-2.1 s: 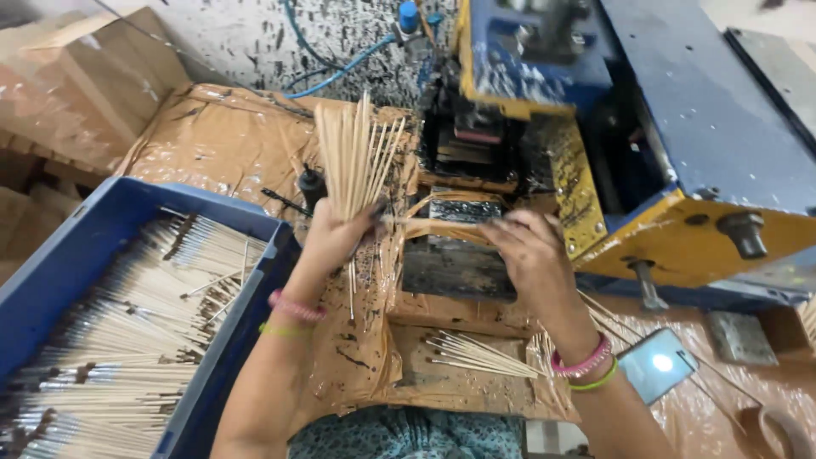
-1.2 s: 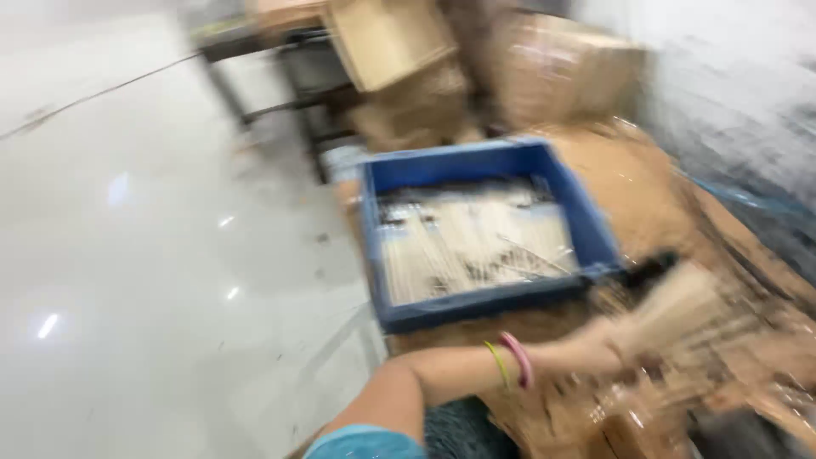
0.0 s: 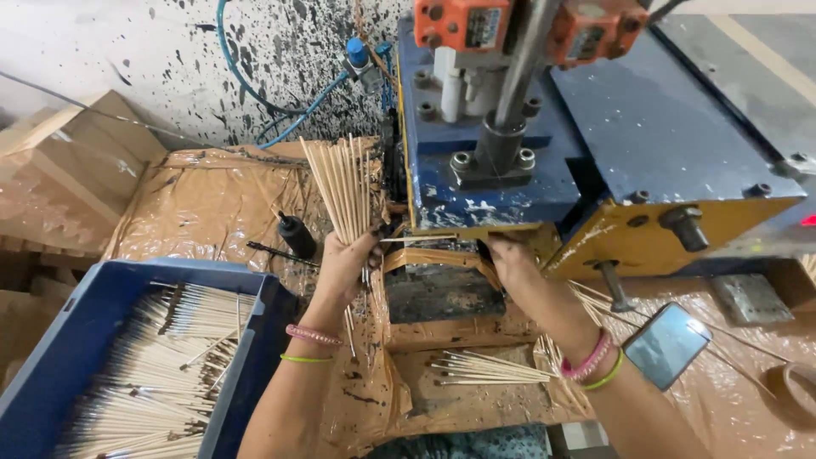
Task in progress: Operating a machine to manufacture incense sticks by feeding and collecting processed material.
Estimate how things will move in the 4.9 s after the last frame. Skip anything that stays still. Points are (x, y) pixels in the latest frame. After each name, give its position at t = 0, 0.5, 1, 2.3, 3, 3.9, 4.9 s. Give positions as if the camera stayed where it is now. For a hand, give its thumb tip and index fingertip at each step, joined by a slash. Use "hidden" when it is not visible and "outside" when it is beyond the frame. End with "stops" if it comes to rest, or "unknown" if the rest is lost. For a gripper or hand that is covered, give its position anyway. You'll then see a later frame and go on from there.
bundle of thin wooden sticks: (344, 191) (337, 305) (314, 203) (369, 301) (344, 209) (355, 249) (285, 274)
thin wooden stick: hidden hidden hidden (455, 316) (429, 245) hidden hidden
left hand: (375, 235)/(379, 226) (374, 339)/(377, 334) (352, 242)/(357, 244) (381, 335)/(383, 325) (379, 242)/(385, 233) (379, 284)/(383, 276) (333, 296)/(338, 298)
right hand: (504, 269)/(502, 261) (580, 344)/(588, 322) (473, 267)/(459, 253) (492, 320)/(485, 308) (492, 258)/(485, 247) (499, 296)/(488, 285) (584, 324)/(586, 302)

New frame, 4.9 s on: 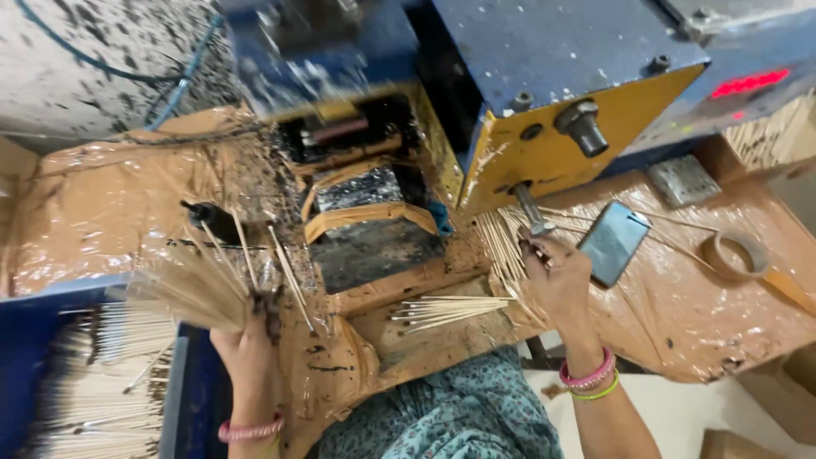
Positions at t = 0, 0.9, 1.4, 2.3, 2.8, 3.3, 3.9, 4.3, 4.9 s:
bundle of thin wooden sticks: (198, 291) (234, 183) (231, 258) (225, 183) (257, 251) (370, 335) (261, 182) (251, 195) (365, 295)
thin wooden stick: hidden (339, 208) (448, 206) hidden hidden hidden hidden hidden hidden
thin wooden stick: hidden hidden hidden (333, 206) (362, 215) hidden hidden hidden hidden
left hand: (262, 298)/(269, 298) (289, 218)/(294, 215) (272, 283)/(279, 290) (279, 219)/(282, 208) (290, 277)/(295, 270) (348, 355)/(345, 350) (297, 220)/(295, 222) (295, 237)/(299, 232) (346, 325)/(349, 315)
right hand: (525, 256)/(523, 233) (408, 209)/(382, 192) (504, 238)/(497, 223) (405, 199)/(374, 189) (440, 221)/(427, 204) (454, 294)/(441, 275) (410, 202)/(389, 183) (423, 202)/(409, 190) (449, 270)/(437, 254)

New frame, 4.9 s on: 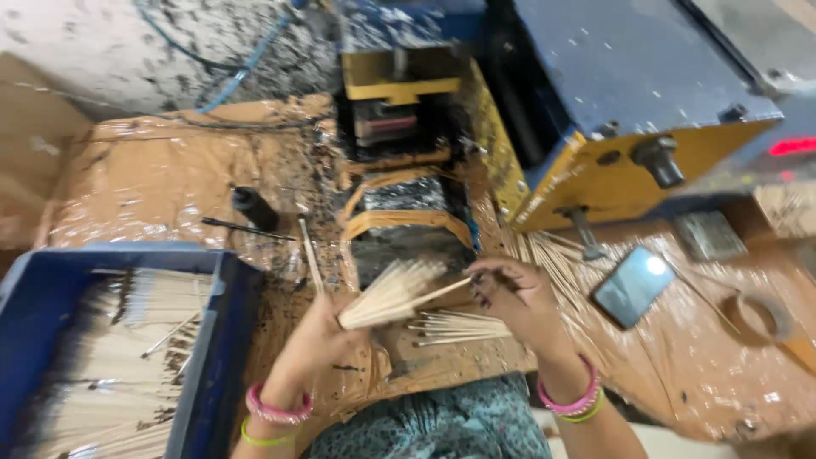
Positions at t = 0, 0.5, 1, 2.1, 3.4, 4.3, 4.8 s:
bundle of thin wooden sticks: (386, 296) (299, 158) (284, 278) (280, 162) (255, 156) (267, 305) (294, 192)
thin wooden stick: (440, 292) (385, 201) (408, 226) hidden hidden hidden hidden
left hand: (363, 324)/(367, 315) (330, 206)/(328, 213) (298, 300)/(300, 293) (323, 204)/(327, 215) (303, 211)/(307, 210) (322, 311)/(323, 305) (320, 241)/(325, 238)
right hand: (479, 284)/(471, 267) (451, 211)/(430, 188) (489, 242)/(472, 222) (446, 213)/(429, 195) (435, 204)/(408, 194) (537, 280)/(540, 252) (448, 224)/(427, 215)

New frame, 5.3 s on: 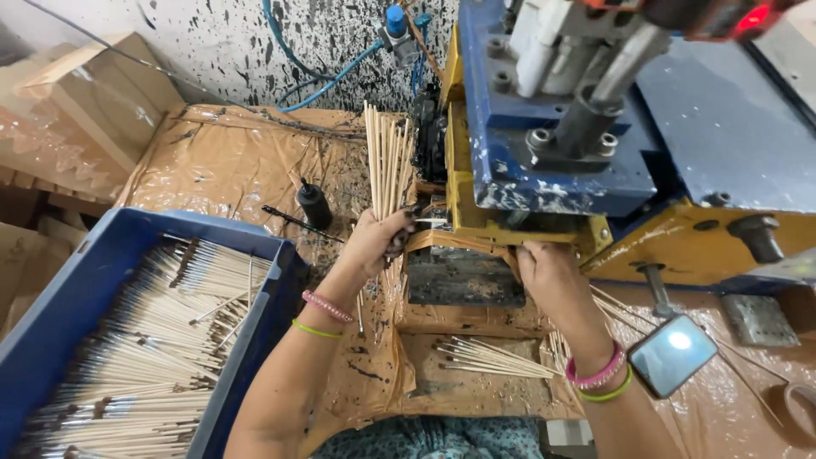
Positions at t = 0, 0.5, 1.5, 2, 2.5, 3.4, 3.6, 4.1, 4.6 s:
bundle of thin wooden sticks: (388, 163) (280, 307) (367, 169) (369, 247) (390, 217) (332, 291) (305, 314) (355, 192) (380, 161)
thin wooden stick: hidden hidden (425, 225) (606, 281) hidden hidden hidden hidden hidden
thin wooden stick: hidden hidden hidden hidden (467, 265) (521, 240) hidden hidden hidden
thin wooden stick: hidden hidden hidden hidden hidden hidden hidden (451, 238) (445, 213)
left hand: (408, 216)/(406, 223) (309, 326)/(315, 318) (393, 212)/(395, 221) (384, 280)/(387, 268) (405, 270)/(410, 269) (345, 294)/(346, 274) (332, 315)/(335, 309) (385, 237)/(388, 229) (408, 208)/(410, 214)
right hand: (523, 249)/(517, 239) (593, 329)/(599, 307) (511, 254)/(498, 236) (614, 343)/(612, 312) (529, 275)/(520, 267) (594, 283)/(585, 259) (611, 328)/(616, 312) (516, 251)/(509, 237) (528, 244)/(525, 243)

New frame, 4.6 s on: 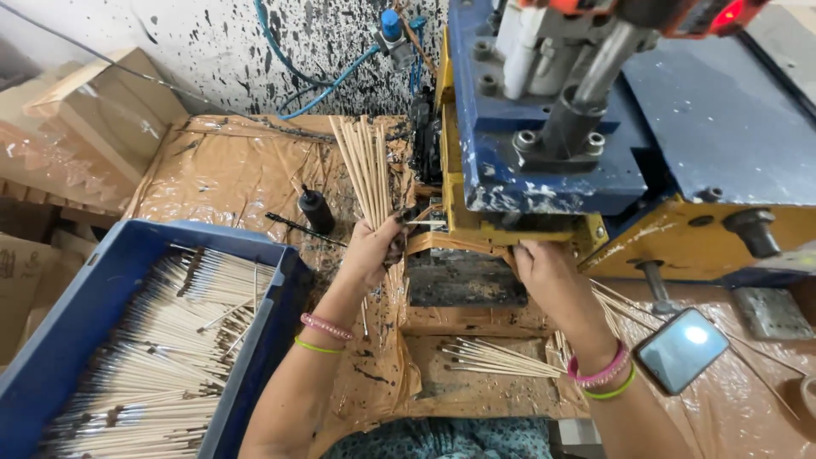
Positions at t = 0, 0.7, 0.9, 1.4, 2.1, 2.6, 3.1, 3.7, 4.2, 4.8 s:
bundle of thin wooden sticks: (366, 173) (420, 340) (405, 263) (368, 172) (298, 327) (390, 228) (360, 165) (388, 330) (361, 185) (353, 223)
thin wooden stick: hidden (486, 329) (465, 290) (454, 224) hidden hidden hidden hidden hidden hidden
thin wooden stick: hidden hidden hidden hidden hidden (458, 261) (441, 217) hidden hidden hidden
thin wooden stick: hidden hidden hidden hidden hidden hidden hidden hidden (438, 231) (450, 271)
left hand: (398, 219)/(400, 225) (405, 338)/(396, 347) (398, 295)/(407, 296) (399, 217)/(398, 226) (323, 329)/(326, 324) (388, 275)/(401, 273) (391, 209)/(392, 226) (393, 343)/(401, 341) (378, 231)/(382, 243) (382, 265)/(388, 279)
right hand: (522, 249)/(520, 248) (541, 346)/(532, 311) (528, 296)/(520, 282) (521, 249)/(509, 230) (589, 340)/(603, 312) (512, 267)/(500, 257) (516, 240)/(507, 232) (577, 355)/(578, 324) (505, 245)/(493, 230) (524, 291)/(508, 276)

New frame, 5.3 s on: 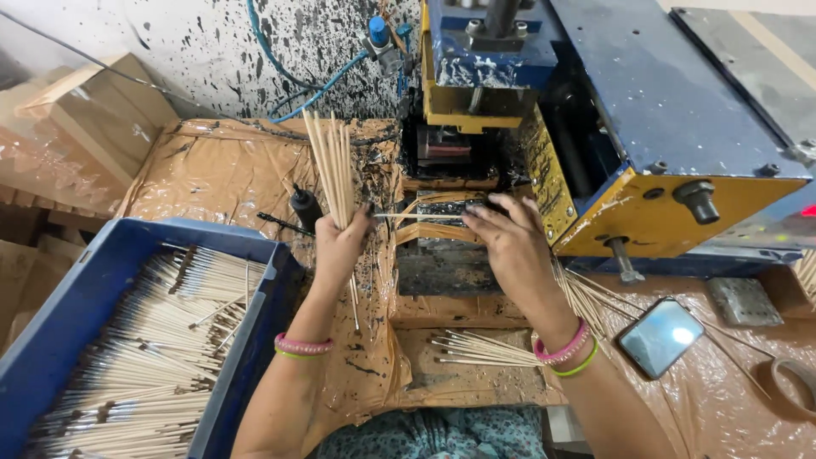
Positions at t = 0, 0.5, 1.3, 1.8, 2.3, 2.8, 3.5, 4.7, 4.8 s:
bundle of thin wooden sticks: (333, 170) (365, 157) (287, 318) (363, 235) (352, 161) (278, 277) (339, 155) (401, 269) (358, 213)
thin wooden stick: (423, 217) (440, 211) hidden hidden hidden hidden hidden hidden hidden
thin wooden stick: hidden hidden hidden (441, 268) (415, 209) hidden hidden hidden hidden
thin wooden stick: hidden hidden hidden hidden hidden hidden hidden (463, 284) (434, 254)
left hand: (367, 214)/(373, 221) (384, 208)/(388, 217) (316, 331)/(323, 313) (374, 276)/(379, 281) (384, 202)/(384, 209) (317, 295)/(322, 289) (366, 209)/(369, 223) (390, 308)/(394, 310) (371, 263)/(378, 268)
right hand: (491, 224)/(467, 216) (503, 233)/(487, 207) (587, 317)/(589, 297) (489, 269)/(481, 260) (499, 230)/(492, 217) (573, 305)/(576, 290) (485, 222)/(464, 211) (502, 289)/(499, 275) (488, 261)/(480, 248)

